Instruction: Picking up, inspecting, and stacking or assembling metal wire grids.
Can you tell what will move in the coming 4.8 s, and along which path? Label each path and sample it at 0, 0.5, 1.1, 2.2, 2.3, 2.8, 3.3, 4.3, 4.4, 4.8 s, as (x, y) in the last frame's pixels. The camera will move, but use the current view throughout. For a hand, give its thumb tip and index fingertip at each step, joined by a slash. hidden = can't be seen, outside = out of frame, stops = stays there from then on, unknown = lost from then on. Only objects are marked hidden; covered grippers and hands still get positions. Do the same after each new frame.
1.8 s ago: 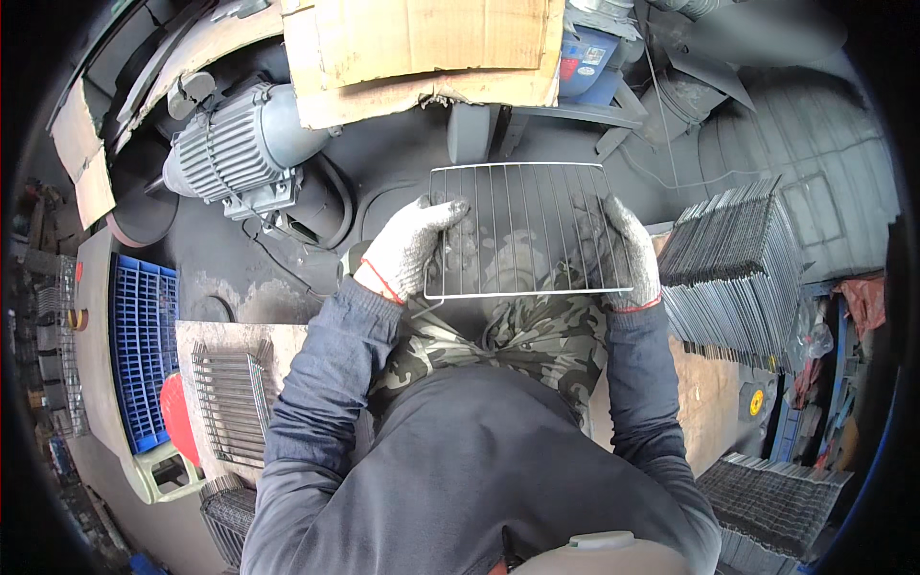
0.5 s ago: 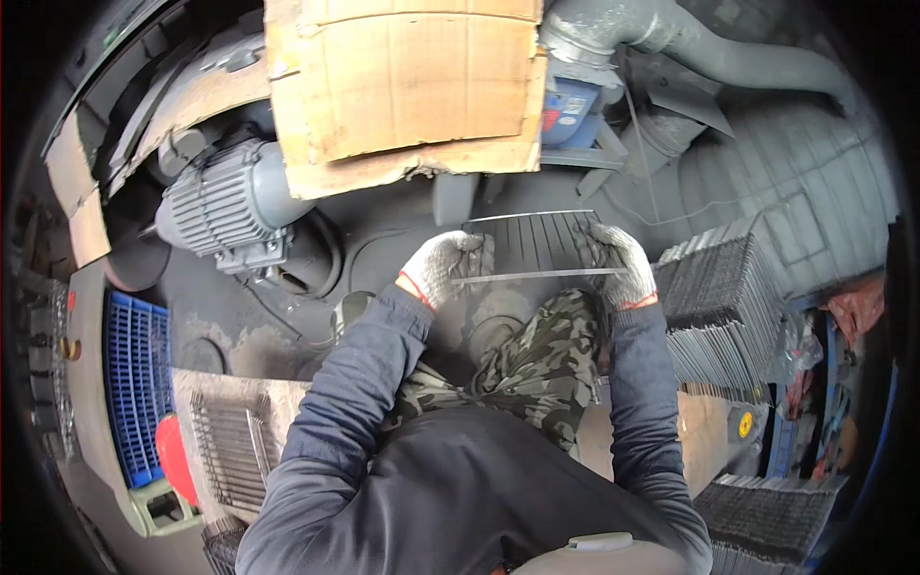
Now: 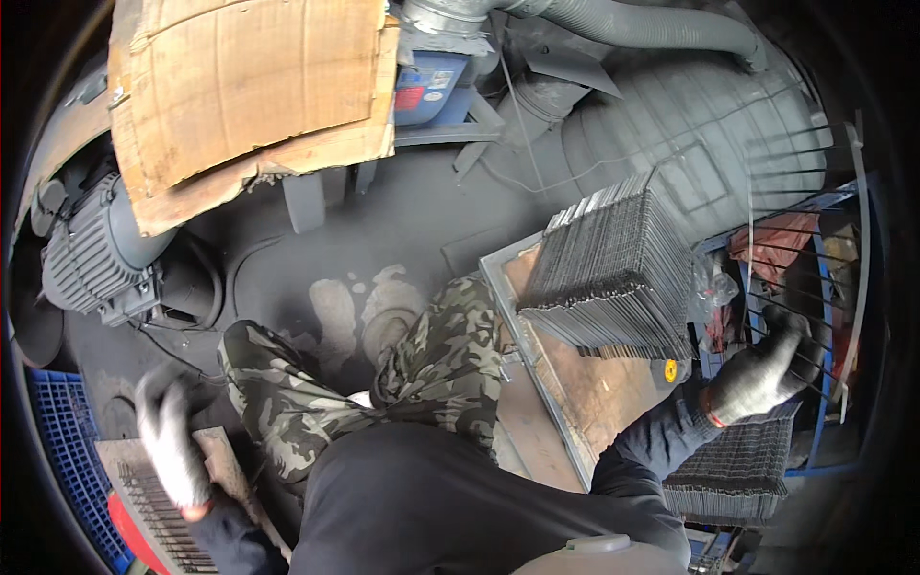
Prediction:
metal wire grid: (808, 259) (687, 256) (681, 259) hidden hidden hidden hidden hidden hidden hidden
metal wire grid: hidden (175, 511) (158, 511) (355, 281) (314, 297) (341, 287) (359, 281) (240, 345) (244, 343) (344, 279)
left hand: (173, 392)/(172, 375) (124, 502)/(118, 505) (117, 510)/(118, 508) (305, 282)/(301, 284) (274, 295)/(271, 300) (297, 290)/(294, 294) (308, 272)/(309, 274) (189, 343)/(190, 340) (199, 347)/(196, 340) (267, 338)/(207, 313)
right hand: (789, 327)/(808, 311) (696, 312)/(699, 270) (667, 320)/(696, 296) (392, 250)/(385, 250) (355, 260)/(351, 262) (382, 254)/(378, 249) (414, 248)/(406, 247) (297, 313)/(293, 301) (319, 311)/(325, 276) (382, 303)/(381, 281)

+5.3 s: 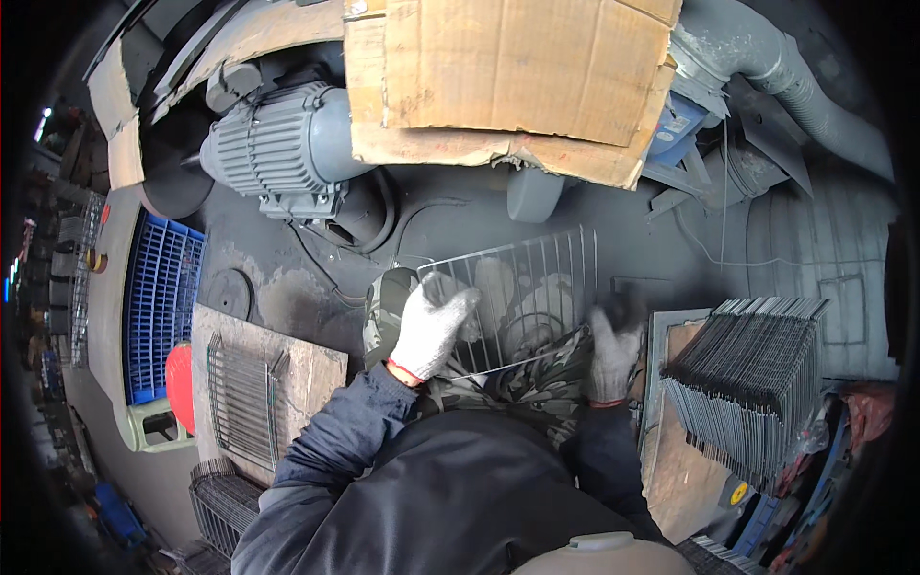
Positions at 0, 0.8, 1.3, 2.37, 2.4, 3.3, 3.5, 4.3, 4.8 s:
metal wire grid: (513, 302) (494, 276) (473, 279) (516, 276) (492, 273) (475, 317) (485, 316) (519, 285) (570, 298)
left hand: (472, 291)/(466, 292) (454, 255)/(450, 251) (437, 260)/(435, 255) (475, 253)/(475, 251) (451, 255)/(454, 253) (411, 305)/(410, 292) (427, 295)/(426, 285) (461, 272)/(470, 267) (502, 316)/(495, 279)
right hand: (608, 304)/(625, 286) (544, 277)/(544, 271) (532, 273)/(530, 266) (581, 268)/(571, 264) (558, 267)/(549, 261) (582, 300)/(581, 279) (561, 308)/(556, 286) (590, 300)/(585, 274) (591, 335)/(600, 306)

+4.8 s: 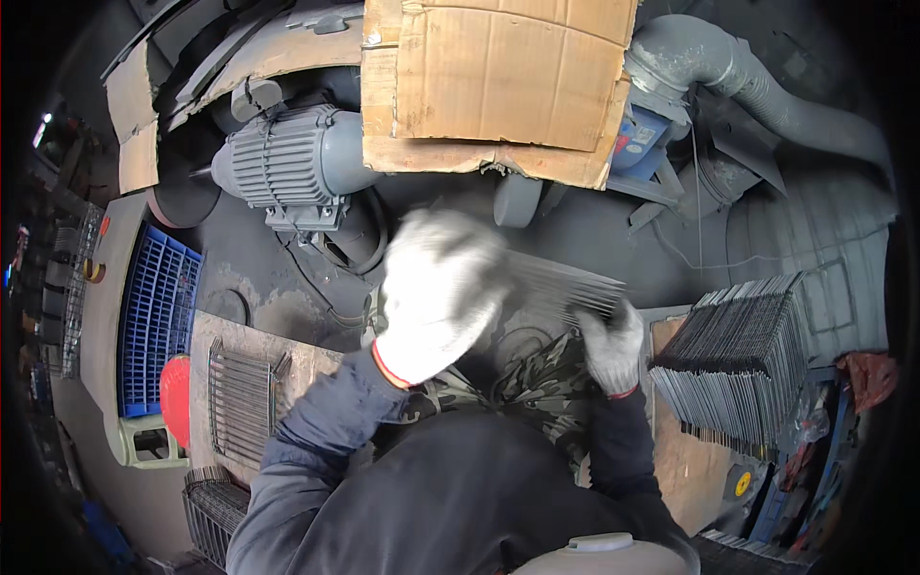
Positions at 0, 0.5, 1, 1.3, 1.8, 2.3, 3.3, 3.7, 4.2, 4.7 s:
metal wire grid: (553, 287) (529, 282) (505, 288) (488, 265) (602, 293) (511, 307) (545, 287) (488, 280) (512, 279) (537, 282)
left hand: (495, 291)/(487, 253) (485, 290)/(479, 290) (465, 280)/(464, 282) (434, 252)/(446, 255) (542, 287)/(555, 279) (447, 303)/(436, 272) (504, 272)/(492, 268) (452, 267)/(439, 268) (475, 268)/(463, 267) (502, 266)/(489, 260)
right hand: (575, 318)/(581, 292) (594, 311)/(609, 286) (559, 283)/(554, 276) (548, 268)/(537, 262) (669, 287)/(661, 269) (581, 317)/(583, 302) (591, 281)/(590, 274) (541, 261)/(536, 261) (559, 261)/(555, 262) (583, 267)/(579, 267)

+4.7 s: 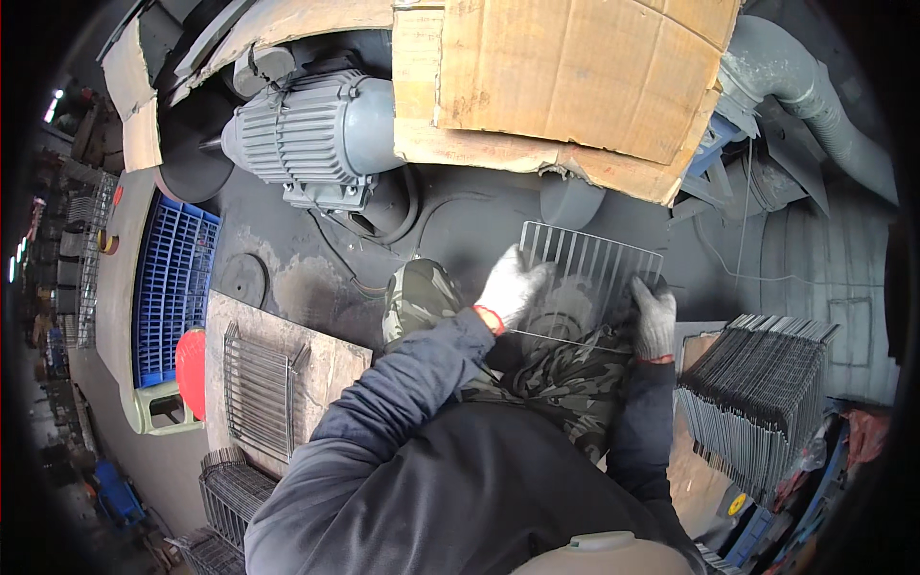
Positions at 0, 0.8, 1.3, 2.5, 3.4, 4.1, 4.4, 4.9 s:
metal wire grid: (582, 286) hidden (819, 409) hidden hidden hidden hidden hidden
metal wire grid: hidden hidden hidden (256, 387) (471, 328) (583, 290) (585, 292) (562, 284)
left hand: (547, 265)/(533, 254) (221, 367)/(212, 359) (216, 346)/(222, 345) (209, 352)/(210, 345) (481, 296)/(500, 247) (547, 264)/(538, 267) (558, 260)/(548, 263) (529, 257)/(521, 257)

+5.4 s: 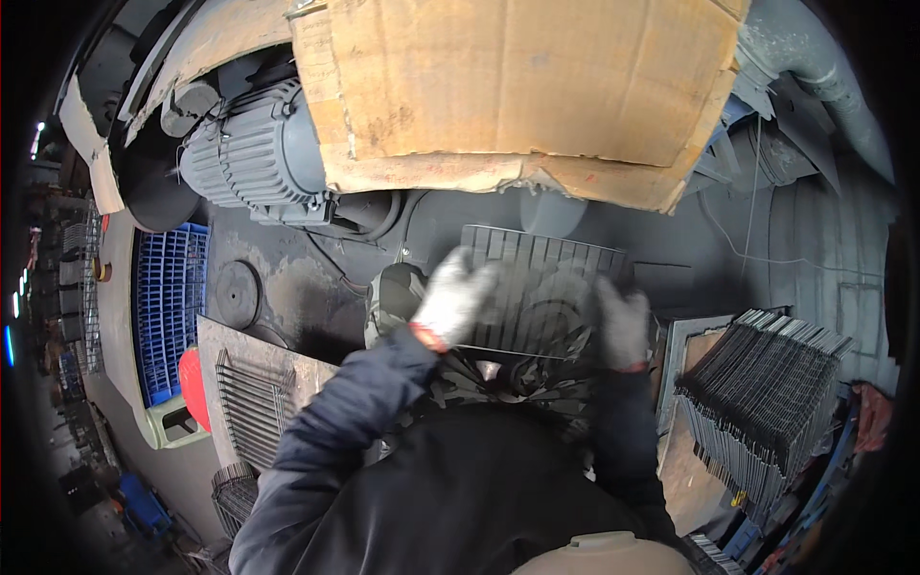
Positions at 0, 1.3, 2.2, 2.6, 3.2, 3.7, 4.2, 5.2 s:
metal wire grid: (538, 293) (574, 301) (437, 360) (476, 360) (592, 276) (585, 343) (569, 389) (565, 350)
left hand: (501, 266)/(493, 265) (526, 259)/(531, 260) (373, 352)/(375, 331) (407, 347)/(406, 324) (527, 266)/(539, 266) (536, 347)/(556, 315) (539, 420)/(561, 391) (507, 378)/(518, 351)
right hand: (604, 278)/(599, 279) (633, 313)/(630, 287) (506, 334)/(497, 316) (554, 354)/(547, 330) (670, 277)/(656, 265) (700, 342)/(711, 314) (612, 363)/(627, 323) (616, 342)/(612, 337)

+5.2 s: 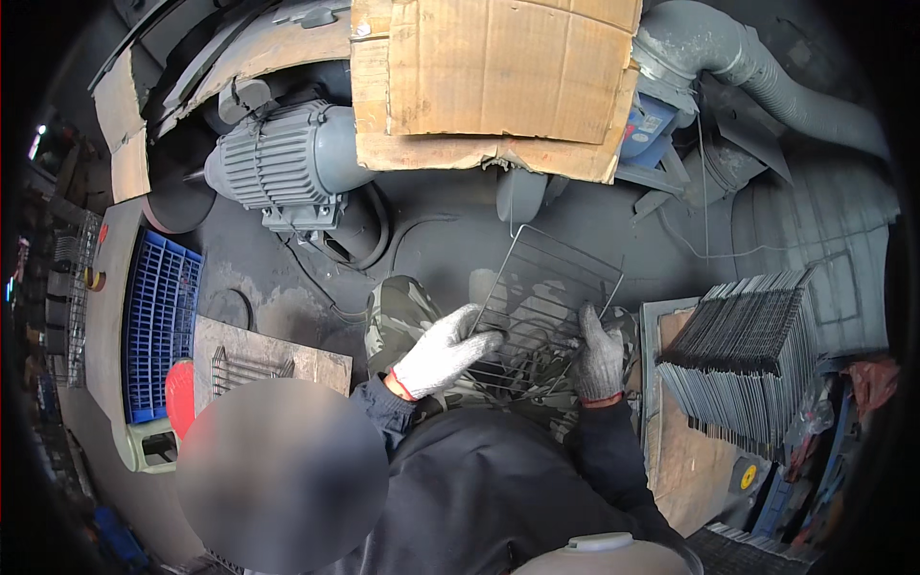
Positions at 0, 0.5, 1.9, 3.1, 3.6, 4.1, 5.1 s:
metal wire grid: (543, 313) (522, 317) (545, 285) (550, 278) (525, 270) (405, 285) (531, 288)
left hand: (495, 335)/(502, 316) (481, 328)/(477, 313) (507, 269)/(501, 267) (513, 255)/(516, 257) (479, 250)/(483, 258) (344, 282)/(353, 275) (490, 284)/(481, 281)
right hand: (587, 306)/(583, 304) (570, 304)/(561, 295) (592, 279)/(588, 278) (613, 261)/(597, 266) (597, 265)/(580, 265) (464, 257)/(449, 254) (575, 280)/(576, 274)

